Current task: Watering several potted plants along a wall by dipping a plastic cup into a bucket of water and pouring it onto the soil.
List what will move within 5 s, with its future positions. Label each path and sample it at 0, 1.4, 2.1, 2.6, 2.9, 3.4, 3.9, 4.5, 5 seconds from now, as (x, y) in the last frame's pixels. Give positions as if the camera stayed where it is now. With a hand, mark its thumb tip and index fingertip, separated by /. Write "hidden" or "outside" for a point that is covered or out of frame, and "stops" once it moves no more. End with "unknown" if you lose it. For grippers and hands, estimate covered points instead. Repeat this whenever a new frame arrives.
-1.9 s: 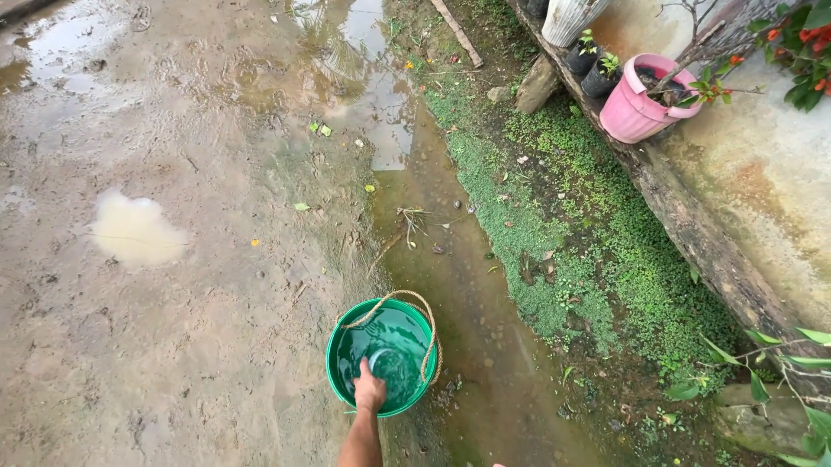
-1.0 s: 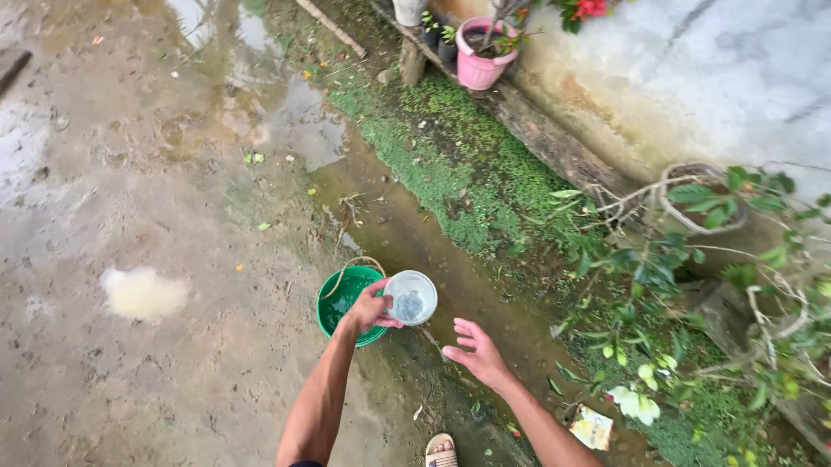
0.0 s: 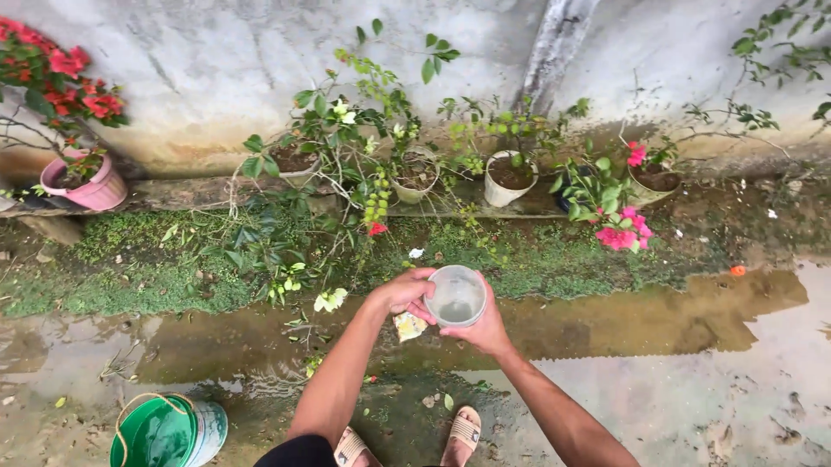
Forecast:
clear plastic cup: (454, 296) (450, 127) (438, 64) (440, 49) (444, 44) (442, 39) stops
left hand: (437, 295)/(447, 272) (418, 104)/(421, 112) (407, 94)/(406, 95) (406, 89)/(410, 94) (408, 88)/(410, 92) (415, 86)/(414, 93) (413, 92)/(403, 85) (415, 88)/(418, 94) (409, 89)/(406, 90)
right hand: (436, 335)/(478, 268) (439, 141)/(478, 91) (434, 86)/(450, 26) (436, 70)/(447, 11) (439, 63)/(452, 5) (434, 61)/(447, 1) (443, 57)/outside stops

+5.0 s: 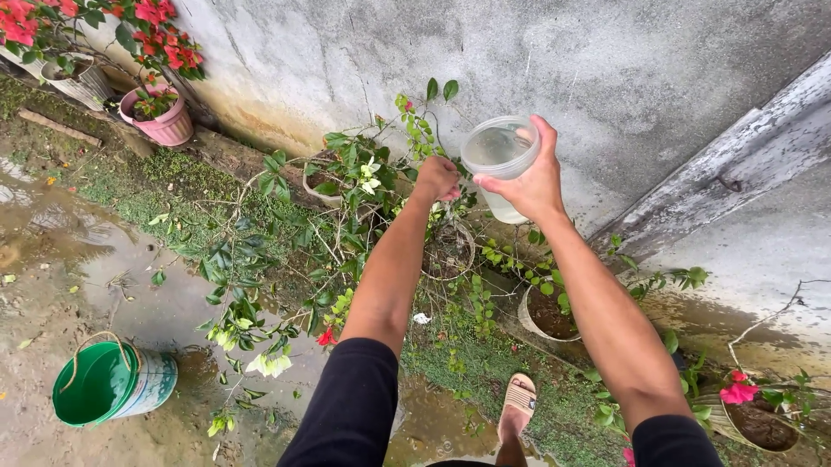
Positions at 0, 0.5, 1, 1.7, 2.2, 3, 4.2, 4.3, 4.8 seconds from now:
clear plastic cup: (501, 161) (493, 157) (499, 149) (494, 147) (494, 144) (480, 134) (483, 139) (483, 139) (489, 143)
left hand: (456, 176)/(456, 173) (460, 182)/(461, 180) (462, 160)/(458, 140) (459, 163)/(462, 167) (455, 160)/(458, 172) (452, 163)/(454, 176) stops
right hand: (474, 181)/(533, 114) (468, 180)/(522, 111) (473, 166)/(532, 102) (471, 171)/(524, 103) (470, 169)/(526, 104) (461, 164)/(508, 92) (462, 167)/(512, 97) (463, 167)/(513, 97) (468, 172)/(520, 104)

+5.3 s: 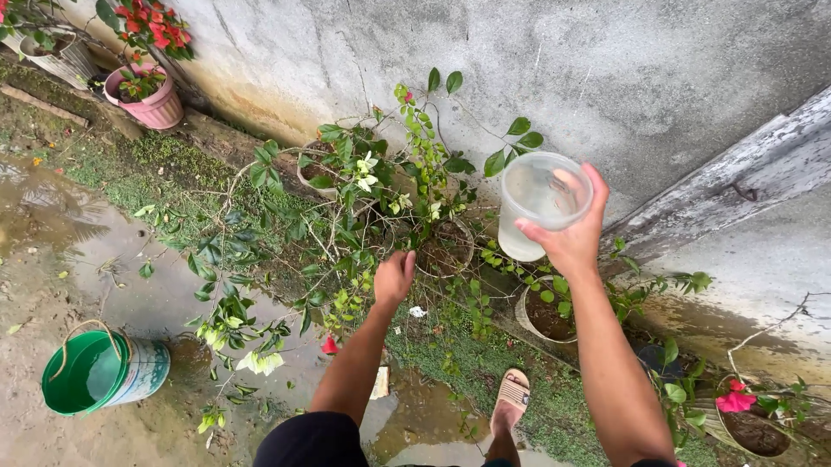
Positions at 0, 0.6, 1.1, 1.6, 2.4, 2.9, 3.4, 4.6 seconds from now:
clear plastic cup: (541, 201) (572, 314) (574, 348) (587, 345) (608, 361) (615, 360) (617, 347) (554, 198)
pale pot with thin small-leaved plant: (443, 248) (443, 248) (449, 244) (454, 250) (465, 255) stops
left hand: (418, 251)/(413, 262) (407, 302)/(404, 313) (423, 256)/(414, 256) (422, 269)/(430, 266) (449, 281)/(471, 267) (459, 287)/(466, 288) (515, 358)/(508, 346) (498, 187)/(500, 188)
right hand: (515, 220)/(585, 161) (554, 348)/(619, 289) (556, 369)/(609, 326) (574, 368)/(628, 327) (654, 372)/(660, 346) (665, 374)/(673, 345) (597, 374)/(670, 329) (525, 235)/(601, 150)

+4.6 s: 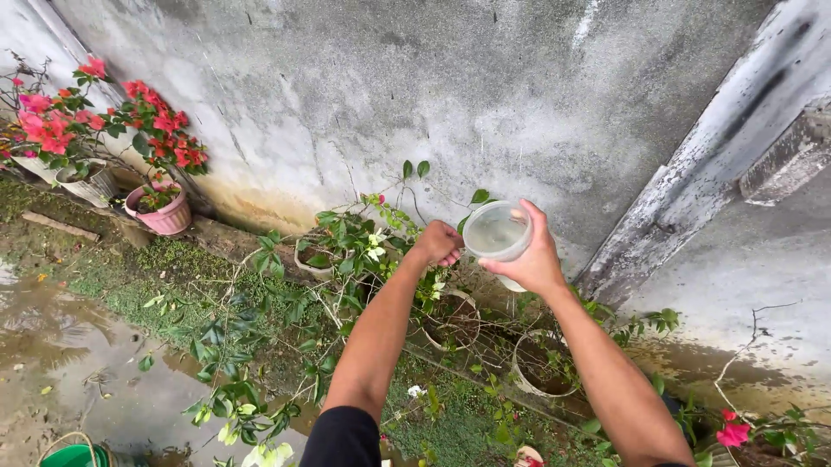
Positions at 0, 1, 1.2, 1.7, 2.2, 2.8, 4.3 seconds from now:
clear plastic cup: (499, 237) (492, 216) (492, 213) (481, 210) (482, 210) (483, 206) (423, 212)
left hand: (464, 243)/(466, 245) (459, 233)/(461, 238) (461, 238)/(463, 239) (465, 247)/(462, 253) (455, 246)/(456, 240) (468, 237)/(464, 224) (425, 249)/(404, 180)
right hand: (482, 268)/(525, 200) (475, 242)/(509, 178) (474, 239)/(510, 176) (466, 238)/(498, 172) (465, 236)/(499, 173) (464, 228)/(505, 169) (451, 233)/(451, 240)

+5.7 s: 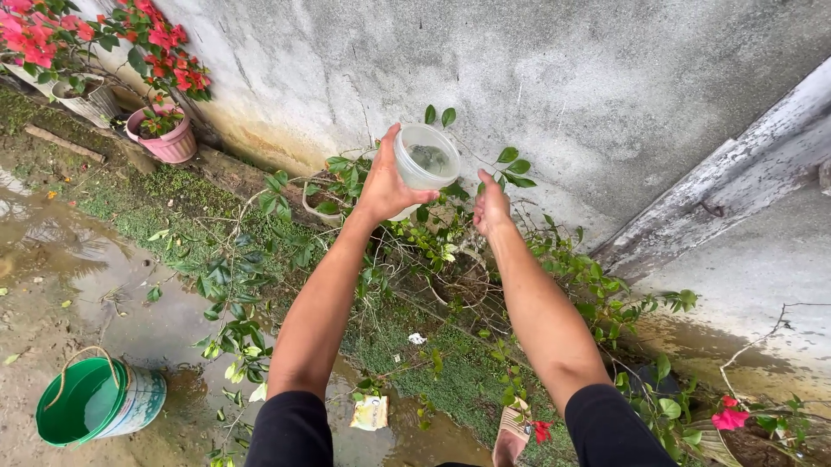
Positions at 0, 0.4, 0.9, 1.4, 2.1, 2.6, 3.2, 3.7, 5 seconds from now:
clear plastic cup: (425, 161) (373, 180) (408, 185) (440, 172) (447, 169) (450, 175) (422, 182) (421, 197) (521, 189)
left hand: (434, 199)/(397, 123) (392, 213)/(342, 146) (412, 224)/(390, 144) (437, 215)/(424, 137) (446, 212)/(431, 131) (447, 215)/(434, 134) (436, 216)/(394, 142) (440, 227)/(392, 162) (487, 212)/(487, 221)
right hand: (477, 177)/(477, 195) (456, 228)/(484, 212) (451, 196)/(453, 197) (471, 193)/(464, 200) (470, 191)/(471, 187) (476, 194)/(473, 197) (469, 217)/(482, 203) (425, 260)/(440, 189) (512, 229)/(553, 155)

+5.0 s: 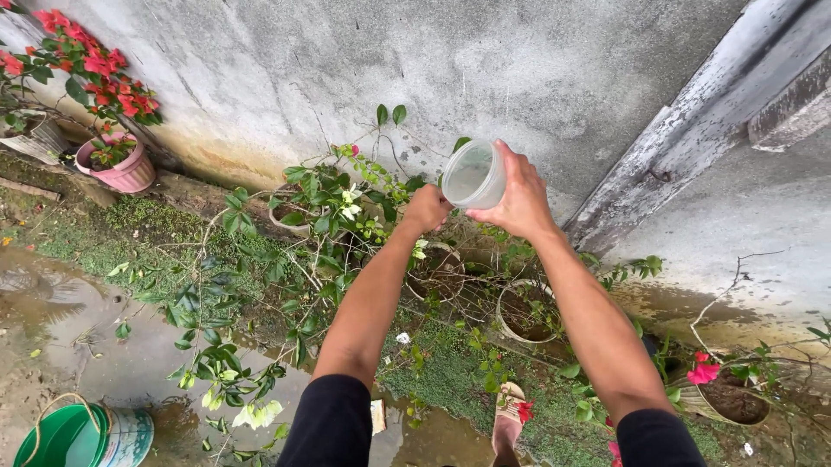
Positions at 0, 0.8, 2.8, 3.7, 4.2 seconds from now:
clear plastic cup: (473, 176) (487, 173) outside outside outside
left hand: (449, 203)/(451, 212) (428, 212)/(426, 211) outside outside outside
right hand: (469, 217)/(498, 140) (470, 210)/(518, 140) outside/(116, 431) outside/(33, 446) outside

